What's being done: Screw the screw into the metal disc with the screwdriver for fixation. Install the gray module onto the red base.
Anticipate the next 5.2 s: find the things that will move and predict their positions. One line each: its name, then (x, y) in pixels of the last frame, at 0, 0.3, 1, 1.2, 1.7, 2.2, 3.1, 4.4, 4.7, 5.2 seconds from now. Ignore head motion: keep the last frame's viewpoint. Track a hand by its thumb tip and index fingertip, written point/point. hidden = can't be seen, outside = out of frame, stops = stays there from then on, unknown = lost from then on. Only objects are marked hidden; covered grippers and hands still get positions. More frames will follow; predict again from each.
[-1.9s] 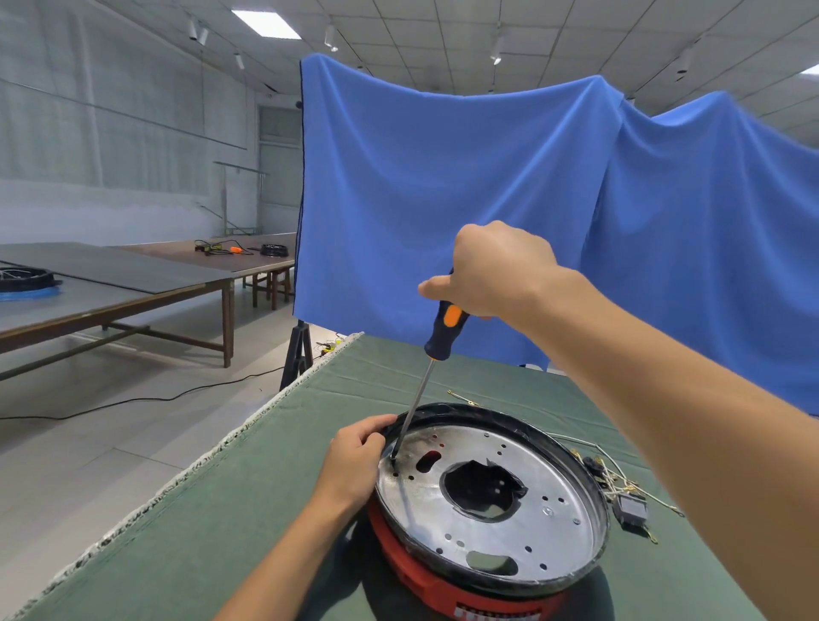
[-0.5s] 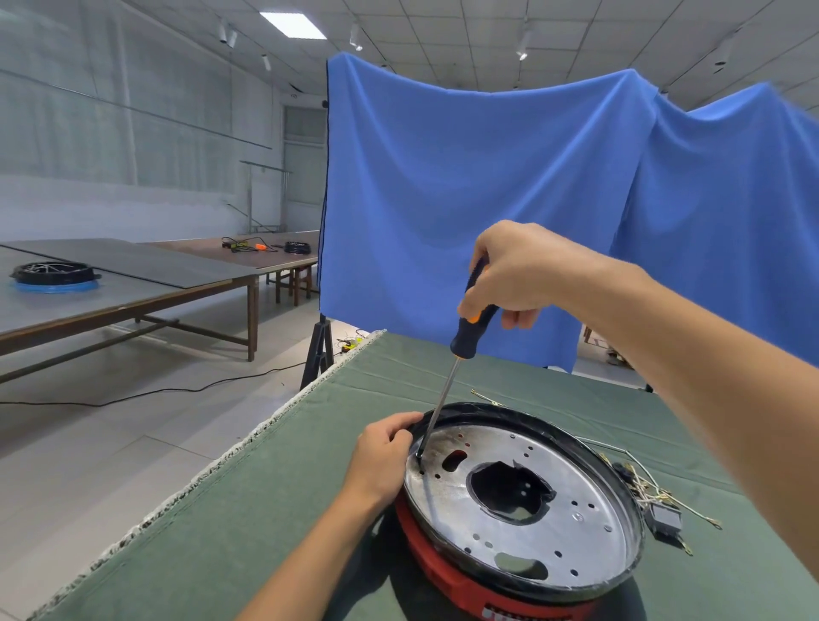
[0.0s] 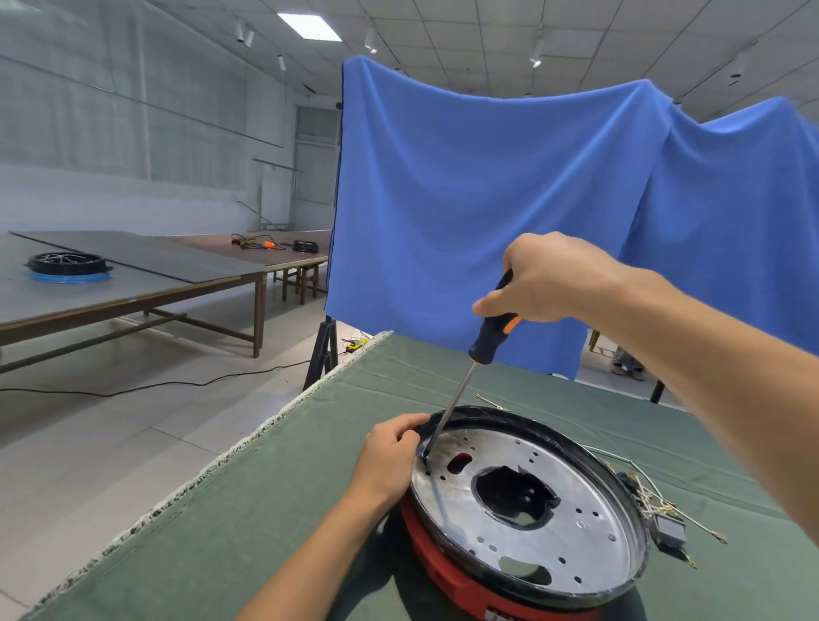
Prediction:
black and orange screwdriver: (482, 351) (474, 344) (463, 345) (462, 345) (450, 345) (459, 346) (564, 352) (545, 483) (610, 497) (610, 497)
round red base with metal disc: (522, 512) (523, 510) (520, 510) (522, 510) (523, 510) (525, 511) (552, 542) (481, 412) (481, 389) (504, 391)
left hand: (410, 437)/(431, 418) (410, 437)/(433, 419) (410, 438)/(440, 419) (410, 438)/(439, 420) (410, 436)/(440, 420) (413, 433)/(439, 417) (442, 458)/(438, 450) (405, 446)/(428, 455) (428, 442)/(461, 452) (420, 424)/(423, 468)
right hand: (483, 304)/(519, 298) (481, 303)/(502, 295) (469, 279)/(501, 283) (462, 296)/(478, 297) (444, 288)/(456, 288) (461, 281)/(498, 284) (614, 302)/(631, 330) (548, 491)/(561, 483) (535, 462)/(507, 429) (476, 416)/(485, 422)

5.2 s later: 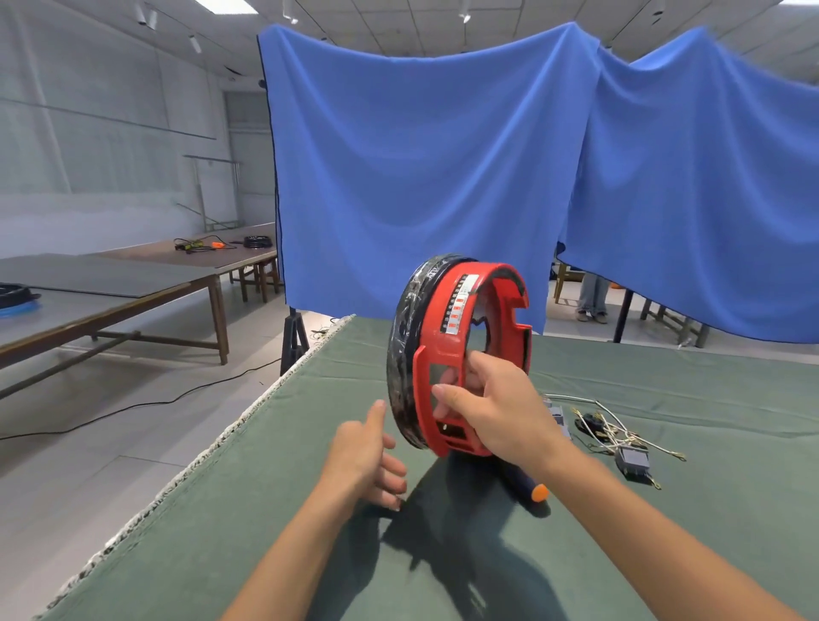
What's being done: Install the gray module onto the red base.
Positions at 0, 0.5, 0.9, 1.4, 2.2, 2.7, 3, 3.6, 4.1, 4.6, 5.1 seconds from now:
round red base with metal disc: (458, 356) (427, 390) (431, 419) (449, 428) (471, 427) (447, 443) (437, 427) (437, 418) (435, 424) stops
small gray switch module: hidden hidden (564, 430) (564, 430) hidden hidden hidden hidden hidden (523, 399) (499, 413)
left hand: (384, 403)/(394, 446) (353, 362)/(370, 380) (363, 399)/(350, 374) (426, 436)/(413, 435) (468, 402)/(446, 409) (498, 464)/(450, 462) (491, 428)/(447, 438) (459, 410)/(442, 448) (457, 415)/(443, 453) (452, 420)/(453, 436) (455, 425)/(463, 419)
right hand: (434, 386)/(443, 390) (438, 430)/(444, 431) (443, 443)/(429, 431) (480, 445)/(468, 441) (531, 423)/(510, 420) (500, 460)/(488, 455) (543, 424)/(520, 404) (560, 427)/(561, 429) (550, 422)/(549, 422) (529, 395)/(520, 390) (511, 408)/(490, 403)

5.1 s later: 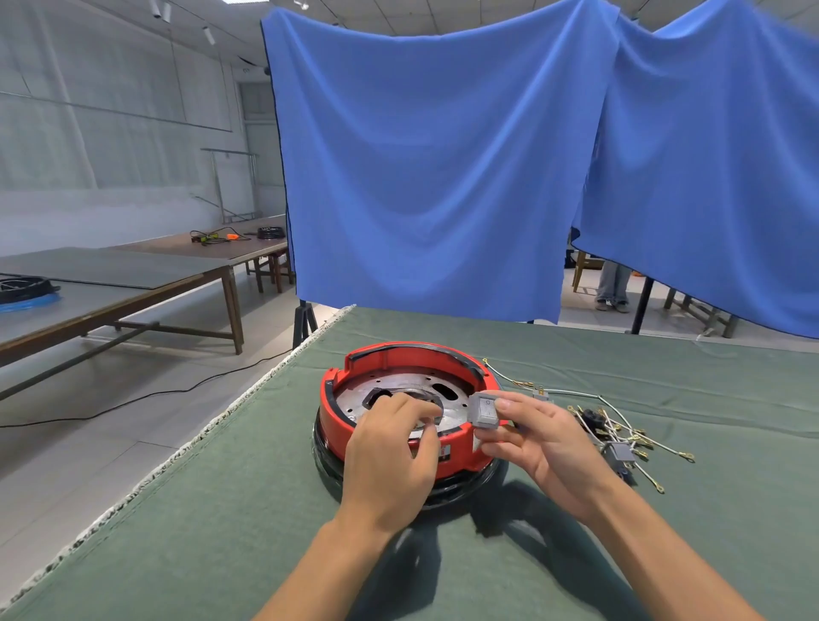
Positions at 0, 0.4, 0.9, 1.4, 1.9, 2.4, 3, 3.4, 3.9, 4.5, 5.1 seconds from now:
round red base with metal disc: (409, 424) (405, 425) (395, 416) (392, 419) (388, 421) (388, 422) (400, 424) (407, 427) (410, 427) (423, 428) (423, 428)
small gray switch module: (482, 410) (487, 405) (473, 414) (472, 434) (460, 434) (457, 431) (446, 454) (448, 460) (448, 457) (450, 462) (470, 449)
left hand: (432, 423)/(443, 416) (446, 419)/(440, 415) (431, 408)/(430, 413) (434, 417)/(429, 421) (429, 422)/(429, 413) (459, 434)/(444, 409) (456, 442)/(434, 431) (455, 447)/(430, 417) (451, 473)/(440, 429) (457, 455)/(437, 440) (465, 423)/(444, 440)
right hand: (494, 405)/(474, 399) (498, 401)/(479, 396) (482, 407)/(474, 405) (480, 429)/(473, 425) (471, 443)/(465, 426) (460, 445)/(459, 427) (449, 444)/(441, 417) (448, 443)/(447, 425) (453, 476)/(447, 432) (454, 449)/(456, 438) (508, 404)/(501, 404)

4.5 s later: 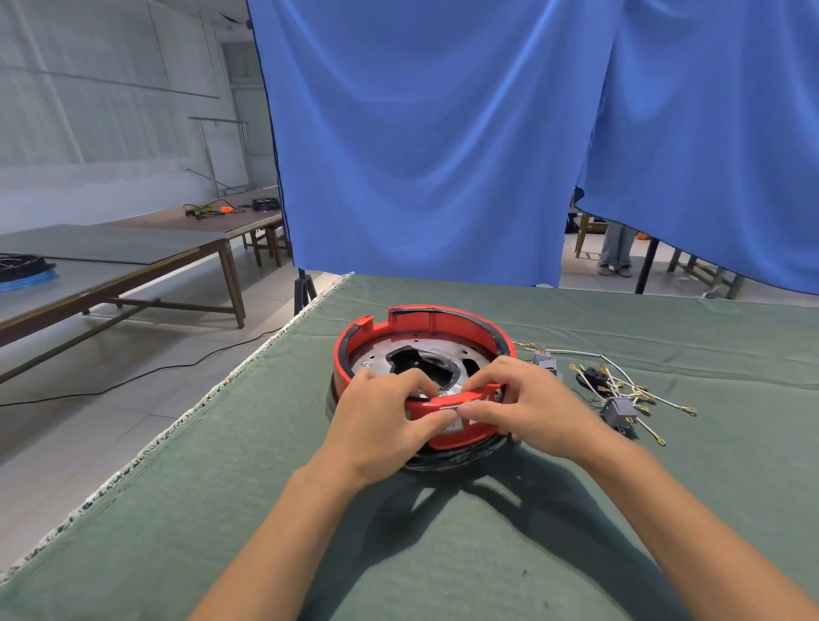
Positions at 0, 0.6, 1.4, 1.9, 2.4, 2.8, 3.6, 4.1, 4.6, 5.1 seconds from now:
round red base with metal disc: (424, 387) (424, 388) (425, 381) (425, 381) (422, 383) (423, 384) (419, 386) (416, 387) (397, 385) (394, 381)
small gray switch module: (452, 420) (473, 407) hidden hidden hidden (465, 408) (451, 412) (418, 416) (407, 416) (411, 412)
small gray switch module: hidden hidden (558, 374) (520, 345) (511, 349) (510, 348) (495, 353) (457, 398) (446, 419) (442, 409)
left hand: (459, 412)/(438, 399) (466, 381)/(446, 399) (478, 373)/(457, 411) (474, 372)/(449, 412) (469, 376)/(445, 413) (456, 371)/(443, 407) (441, 357)/(436, 392) (413, 347)/(400, 391) (399, 347)/(390, 389) (422, 357)/(408, 399)
right hand: (455, 407)/(457, 396) (509, 362)/(503, 361) (549, 373)/(550, 369) (526, 341)/(517, 343) (517, 335)/(510, 344) (514, 332)/(505, 355) (492, 353)/(481, 355) (448, 403)/(457, 391) (447, 432)/(442, 407) (443, 417)/(450, 418)

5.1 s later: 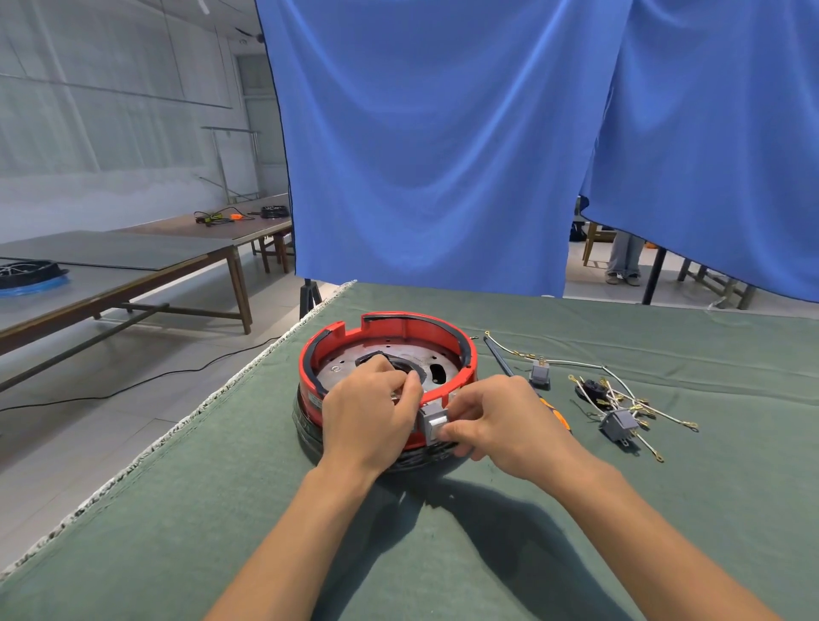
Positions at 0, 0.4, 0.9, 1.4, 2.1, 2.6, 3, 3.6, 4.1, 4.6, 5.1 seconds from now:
round red base with metal disc: (386, 392) (387, 391) (387, 390) (391, 391) (399, 394) (402, 392) stops
left hand: (415, 368)/(401, 410) (408, 373)/(399, 403) (418, 384)/(416, 404) (457, 416)/(441, 399) (449, 417)/(446, 396) (442, 411)/(448, 393) (434, 438)/(442, 397) (421, 432)/(434, 383) (433, 407)/(444, 390) (408, 418)/(424, 397) (399, 413)/(430, 397)
right hand: (436, 429)/(442, 430) (441, 429)/(451, 430) (445, 425)/(455, 426) (435, 415)/(451, 401) (444, 411)/(438, 389) (436, 411)/(440, 397) (439, 418)/(439, 397) (439, 428)/(439, 397) (462, 397)/(457, 385) (459, 402)/(454, 391) (459, 404)/(450, 394)

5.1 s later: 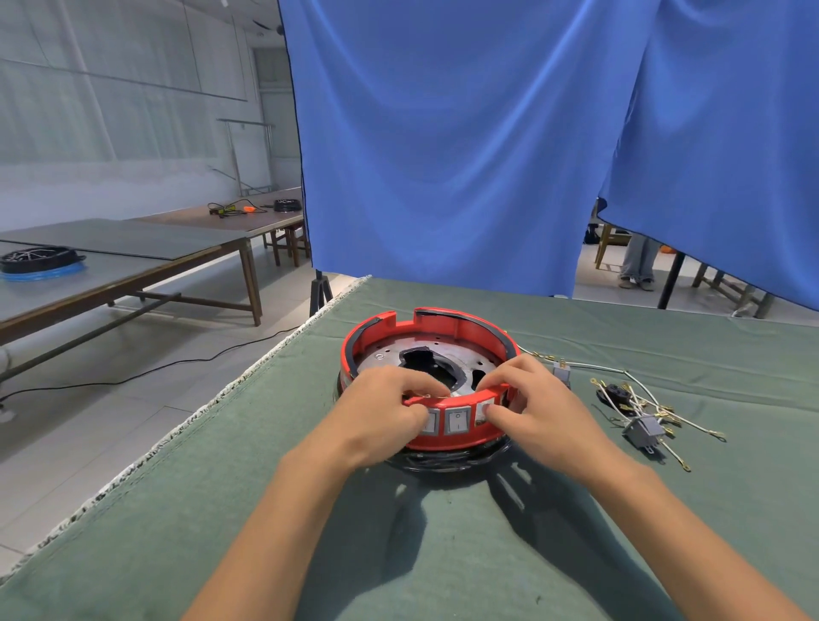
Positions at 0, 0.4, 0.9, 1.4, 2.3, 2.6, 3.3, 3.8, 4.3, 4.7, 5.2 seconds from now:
small gray switch module: (429, 421) hidden hidden hidden hidden hidden hidden hidden (420, 403) stops
small gray switch module: (457, 420) (484, 410) hidden hidden hidden hidden hidden (480, 404) (449, 403) stops
small gray switch module: (562, 374) (561, 376) (561, 378) (561, 377) (562, 377) (573, 378) (532, 353) (532, 374) (517, 375) (497, 383) (464, 411)
left hand: (421, 410)/(453, 396) (482, 393)/(478, 391) (485, 390)/(477, 391) (485, 389)/(478, 392) (484, 396)/(477, 390) (483, 396)/(477, 393) (484, 397)/(479, 391) (475, 393)/(469, 392) (428, 398)/(441, 388) stops
right hand: (481, 403)/(472, 393) (512, 389)/(493, 369) (556, 386)/(558, 359) (541, 371)/(550, 364) (573, 391)/(551, 357) (568, 389)/(559, 366) (543, 368)/(516, 344) (523, 381)/(509, 364) (510, 353)/(504, 379) (485, 388)/(499, 386) (442, 432)/(479, 413)

